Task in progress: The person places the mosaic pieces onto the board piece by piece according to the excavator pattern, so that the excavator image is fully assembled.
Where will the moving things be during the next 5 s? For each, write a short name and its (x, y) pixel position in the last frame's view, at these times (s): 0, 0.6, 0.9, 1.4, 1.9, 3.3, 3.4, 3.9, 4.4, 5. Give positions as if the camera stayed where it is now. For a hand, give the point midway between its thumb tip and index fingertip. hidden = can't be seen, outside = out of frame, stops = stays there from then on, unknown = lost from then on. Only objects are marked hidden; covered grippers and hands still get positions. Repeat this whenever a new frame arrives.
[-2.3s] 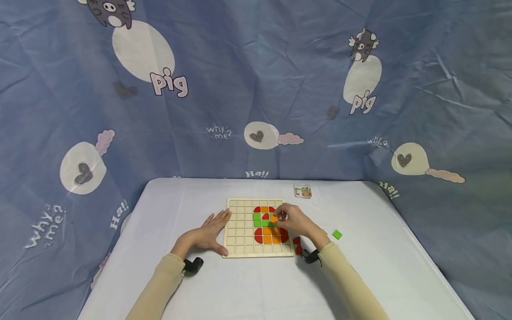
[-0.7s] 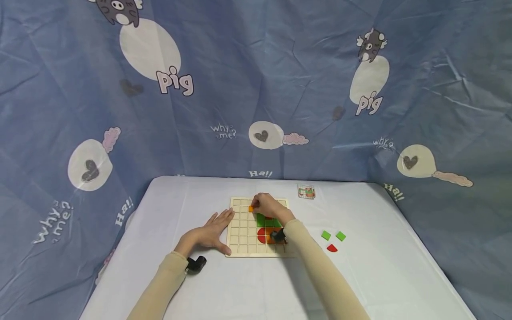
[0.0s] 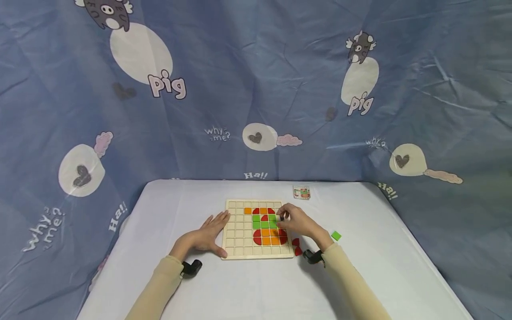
green square mosaic tile: (336, 236) (336, 236) (337, 235) (324, 229) (265, 215) (238, 210) (238, 210) (248, 199) (248, 203) (245, 211)
right hand: (272, 219) (329, 233) (331, 236) (318, 230) (261, 217) (233, 212) (233, 212) (243, 201) (243, 205) (240, 213)

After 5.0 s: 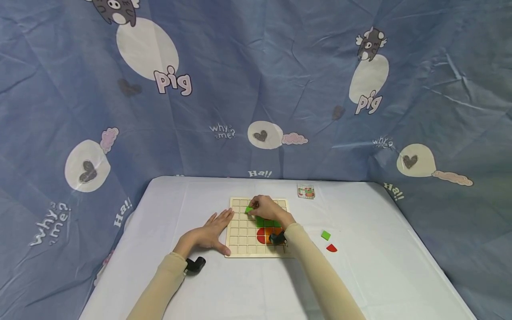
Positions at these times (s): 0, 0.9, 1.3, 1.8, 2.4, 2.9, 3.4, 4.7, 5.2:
green square mosaic tile: (249, 210) (307, 212) stops
right hand: (243, 211) (301, 213) (281, 207) (245, 210) (245, 210) (245, 210) (246, 217) (258, 207) (299, 206)

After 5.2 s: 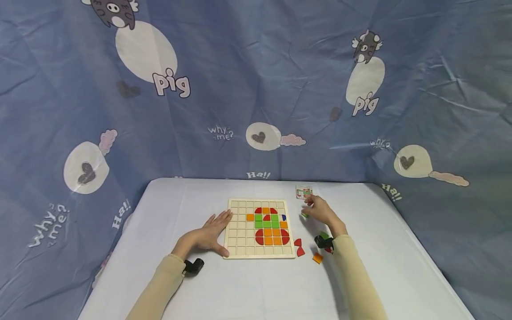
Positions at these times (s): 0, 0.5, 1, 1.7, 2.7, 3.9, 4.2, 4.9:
green square mosaic tile: (305, 214) (306, 210) (296, 209) (243, 217) stops
right hand: (298, 207) (301, 213) (290, 212) (238, 219) (235, 218) (235, 218) (235, 216) (309, 243)

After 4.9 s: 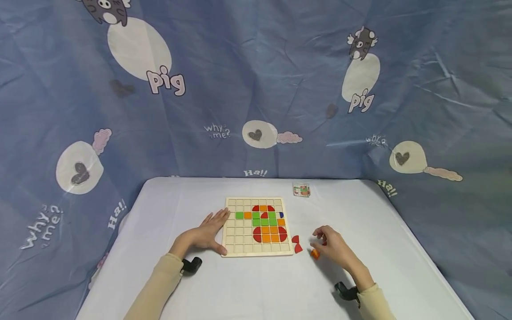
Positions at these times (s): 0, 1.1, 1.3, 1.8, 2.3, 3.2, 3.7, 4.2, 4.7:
red quarter-circle mosaic tile: (326, 246) (326, 246) (327, 247) (325, 245) (298, 233) (233, 217) stops
right hand: (306, 240) (321, 243) (320, 248) (318, 246) (292, 233) (227, 216) (225, 216) (226, 216) (247, 216)

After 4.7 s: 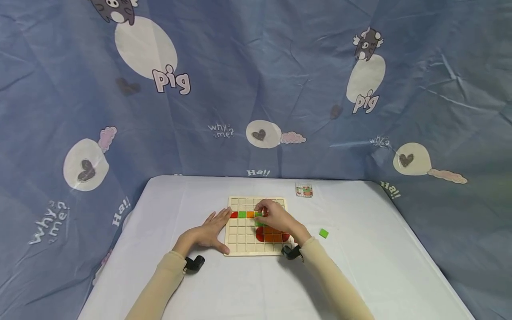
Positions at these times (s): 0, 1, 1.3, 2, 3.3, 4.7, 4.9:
green square mosaic tile: (323, 233) (324, 232) (314, 231) (243, 226) (233, 222) stops
orange square mosaic tile: (317, 254) (317, 254) (317, 254) (317, 254) (317, 254) (312, 248) (295, 242)
right hand: (250, 215) (318, 234) (308, 232) (239, 226) (230, 221) (306, 250) (290, 244)

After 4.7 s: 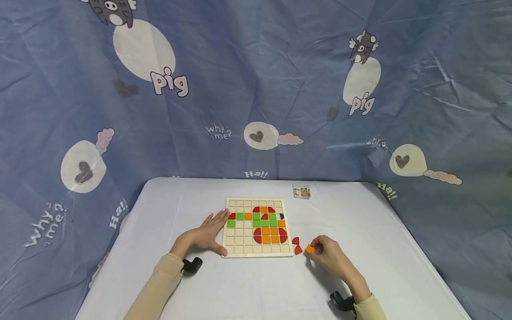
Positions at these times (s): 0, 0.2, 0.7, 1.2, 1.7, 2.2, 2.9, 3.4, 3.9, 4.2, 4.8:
orange square mosaic tile: (310, 250) (293, 244) (241, 234) (230, 232) stops
red quarter-circle mosaic tile: (296, 241) (296, 241) (296, 241) (296, 241) (296, 241) (296, 241) (296, 241) (296, 239) (306, 235) (306, 232) (267, 234)
right hand: (304, 251) (288, 246) (236, 236) (225, 232) (228, 230) (279, 235) (291, 238) (287, 241) (300, 235) (299, 235) (261, 236)

